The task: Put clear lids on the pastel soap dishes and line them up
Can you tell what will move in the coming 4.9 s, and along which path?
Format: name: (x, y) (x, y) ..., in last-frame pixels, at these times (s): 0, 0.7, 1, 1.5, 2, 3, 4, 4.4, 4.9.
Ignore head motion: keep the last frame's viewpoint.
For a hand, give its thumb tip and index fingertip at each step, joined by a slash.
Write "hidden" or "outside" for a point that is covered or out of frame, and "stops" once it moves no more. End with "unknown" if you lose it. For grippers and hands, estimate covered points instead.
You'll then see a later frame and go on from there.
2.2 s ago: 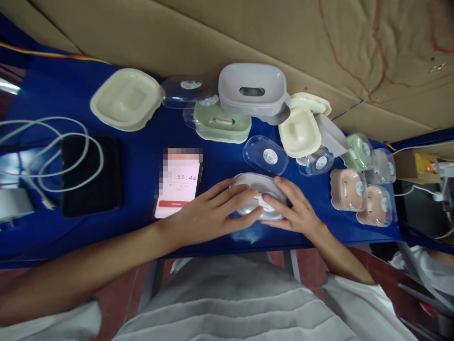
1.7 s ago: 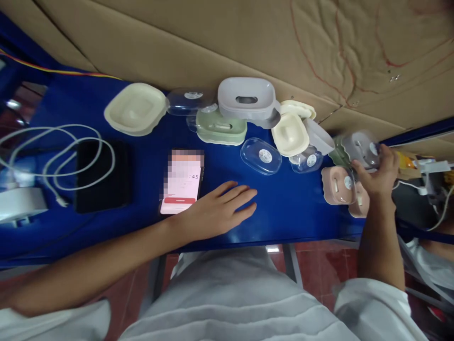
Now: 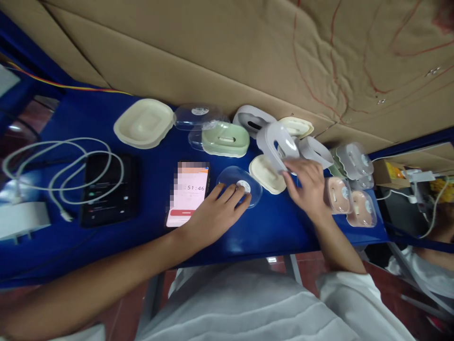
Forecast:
grey slotted soap tray: (278, 146) (277, 195) (263, 206) (258, 222) (249, 207) (244, 184) (353, 192) stops
cream soap dish base: (267, 174) (277, 196) (261, 206) (259, 222) (252, 209) (243, 185) hidden hidden hidden
clear lid with sticker: (240, 187) (234, 175) (223, 175) (223, 175) (265, 172) (245, 182) (356, 190) stops
grey slotted soap tray: hidden (294, 155) (294, 155) (294, 155) (294, 155) (294, 155) (294, 155) (294, 155) (275, 159)
clear lid with sticker: (311, 180) (311, 180) (311, 180) (311, 180) (311, 180) (311, 180) (311, 180) (311, 180) (298, 185)
left hand: (236, 204)/(248, 195) (241, 201)/(255, 191) (251, 223)/(257, 219) (253, 233)/(251, 235) (245, 222)/(245, 223) (238, 200)/(243, 176) (247, 221)/(254, 215) (248, 222)/(250, 217) (245, 214)/(251, 208)
right hand: (282, 173)/(278, 163) (280, 216)/(276, 203) (269, 227)/(261, 219) (253, 195)/(237, 189) (262, 188)/(264, 173) (252, 206)/(241, 192) (339, 201)/(371, 191) (311, 189)/(319, 174) (281, 176)/(280, 167)

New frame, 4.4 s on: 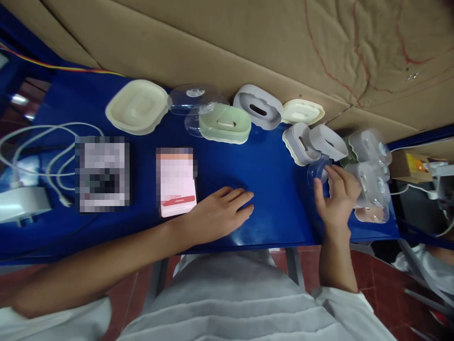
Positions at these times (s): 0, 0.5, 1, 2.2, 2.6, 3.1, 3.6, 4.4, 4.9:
grey slotted soap tray: (301, 144) (279, 147) (276, 153) (250, 178) (249, 179) (248, 176) (252, 178) (254, 180) (289, 163)
cream soap dish base: hidden (263, 154) (251, 189) (249, 180) (248, 181) (247, 177) (251, 181) (251, 181) hidden
clear lid with sticker: (319, 172) (304, 177) (288, 182) (295, 172) (295, 172) (286, 170) (278, 175) (255, 179) (291, 160)
left hand: (247, 213)/(250, 208) (244, 206)/(251, 199) (240, 210)/(246, 208) (239, 194)/(244, 188) (236, 195)/(244, 190) (236, 192)/(244, 183) (237, 195)/(249, 164) (239, 198)/(249, 169) (241, 200)/(249, 185)
right hand: (318, 182)/(328, 165) (285, 166)/(285, 157) (283, 174)/(278, 165) (259, 201)/(259, 194) (263, 199)/(258, 188) (286, 180)/(285, 158) (278, 195)/(280, 171) (259, 201)/(249, 189) (286, 175)/(284, 162)

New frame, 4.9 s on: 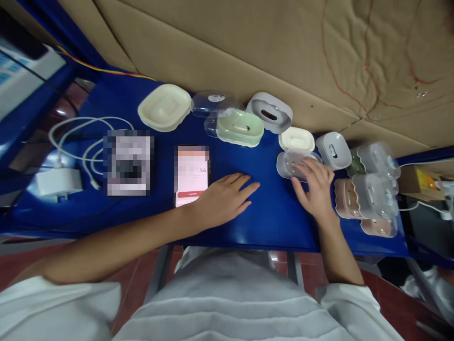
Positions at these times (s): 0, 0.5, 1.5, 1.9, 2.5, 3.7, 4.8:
grey slotted soap tray: (298, 166) (304, 164) (304, 164) (304, 164) (304, 164) (304, 164) (324, 174)
clear lid with sticker: (299, 164) (306, 163) (306, 163) (306, 163) (306, 163) (306, 163) (325, 172)
green slotted soap tray: (240, 127) (234, 126) (253, 144) (240, 147) (254, 152) (253, 177) (254, 180)
cream soap dish base: (240, 129) (233, 134) (256, 195) (259, 201) (248, 185) (254, 181) (255, 181)
left hand: (249, 200)/(257, 185) (248, 201)/(250, 193) (249, 209)/(247, 208) (249, 214)/(247, 213) (248, 204)/(251, 191) (243, 191)/(247, 190) (242, 192)/(245, 192)
right hand: (293, 179)/(293, 166) (240, 144)/(238, 123) (271, 149)/(261, 135) (235, 141)/(227, 127) (262, 174)/(252, 165) (258, 199)/(252, 196) (312, 173)/(330, 155)

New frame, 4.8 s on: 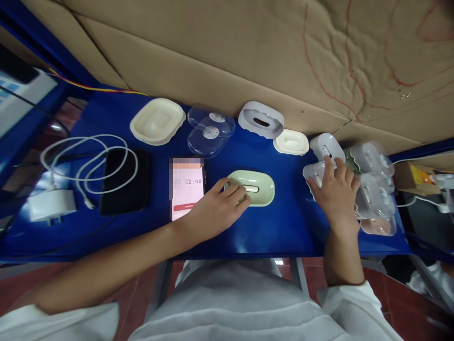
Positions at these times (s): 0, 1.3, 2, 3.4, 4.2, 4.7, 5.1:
clear lid with sticker: (321, 175) (326, 183) stops
green slotted soap tray: (250, 188) (253, 190) (249, 184) (202, 118) (222, 128) stops
clear lid with sticker: (211, 120) (252, 148) (251, 182) (202, 112) (223, 124) stops
clear lid with sticker: (207, 139) (207, 139) (207, 139) (207, 139) (207, 139) (246, 166) (245, 166)
grey slotted soap tray: (261, 120) (261, 120) (261, 120) (261, 120) (261, 120) (265, 131) (291, 154)
cream soap dish base: (291, 143) (291, 143) (291, 143) (291, 143) (286, 164) (284, 175) (277, 187)
left hand: (239, 201)/(242, 200) (238, 204)/(248, 199) (240, 198)/(250, 178) (209, 137)/(187, 110) (216, 143)/(215, 117) (244, 186)/(253, 177) (271, 205)/(277, 202)
right hand: (308, 176)/(325, 158) (256, 165)/(260, 148) (258, 206)/(247, 192) (246, 180)/(240, 157) (274, 165)/(267, 158) (275, 136)/(276, 132) (295, 177)/(302, 167)

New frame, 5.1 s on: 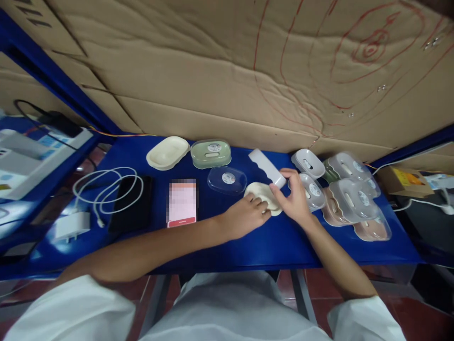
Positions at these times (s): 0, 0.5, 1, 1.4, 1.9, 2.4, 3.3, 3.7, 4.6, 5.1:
clear lid with sticker: (227, 180) (227, 180) (225, 180) (249, 197) (246, 197) (249, 162) stops
grey slotted soap tray: (267, 168) (250, 210) (247, 214) (249, 201) (246, 200) (249, 165) (245, 164) stops
cream soap dish base: (263, 198) (249, 211) (248, 213) hidden hidden hidden hidden hidden hidden hidden
grey slotted soap tray: (308, 164) (308, 164) (308, 164) (308, 164) (308, 164) (303, 159) (239, 209) (241, 205) (236, 199) (237, 198)
cream soap dish base: (168, 152) (168, 152) (168, 152) (168, 152) (168, 152) (168, 152) (170, 148) (216, 172) (237, 198) (237, 197)
left hand: (260, 216)/(265, 213) (236, 224)/(246, 221) (219, 192)/(232, 180) (247, 211)/(250, 197) (238, 216)/(250, 205) (250, 186)/(256, 173) (175, 159)/(176, 154) (214, 189)/(222, 183) (227, 213)/(236, 208) (230, 214)/(238, 205)
right hand: (273, 186)/(278, 177) (260, 230)/(252, 219) (255, 232)/(245, 220) (255, 217)/(255, 195) (259, 217)/(254, 198) (293, 163)/(303, 156) (244, 226)/(240, 208) (253, 218)/(246, 207) (254, 212)/(244, 201) (274, 171)/(278, 149)

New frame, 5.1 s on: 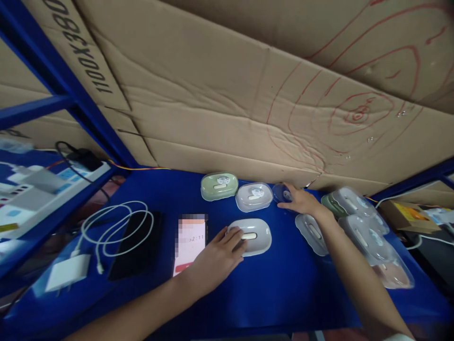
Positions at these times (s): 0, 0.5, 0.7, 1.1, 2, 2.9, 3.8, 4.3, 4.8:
green slotted soap tray: (219, 187) (219, 187) (219, 187) (219, 187) (219, 187) (221, 197) (239, 190) (228, 192) (228, 192)
clear lid with sticker: (220, 184) (220, 184) (220, 184) (220, 184) (220, 184) (214, 182) (197, 181) stops
clear lid with sticker: (255, 195) (255, 195) (255, 195) (255, 195) (255, 195) (263, 186) (287, 190) (302, 192) (302, 192)
grey slotted soap tray: (254, 198) (254, 198) (254, 198) (254, 198) (254, 198) (254, 198) (269, 186) (274, 191) (274, 191)
grey slotted soap tray: (249, 237) (253, 237) (252, 241) (252, 240) (248, 231) (257, 235) (257, 235) (255, 238) (253, 228)
clear lid with sticker: (284, 194) (254, 234) (253, 239) (253, 239) (248, 232) (259, 232) (259, 232) (254, 233) (262, 184)
left hand: (240, 255)/(248, 245) (239, 257)/(249, 237) (239, 263)/(252, 234) (241, 268)/(249, 233) (234, 259)/(246, 230) (219, 192)/(219, 180) (231, 199)/(232, 190) (242, 231)/(249, 224) (251, 250)/(255, 243)
right hand: (281, 205)/(283, 183) (257, 255)/(256, 224) (250, 267)/(247, 234) (253, 265)/(247, 237) (258, 262)/(254, 228) (271, 194)/(266, 184) (278, 192)/(270, 184) (256, 259)/(239, 223) (259, 248)/(254, 240)

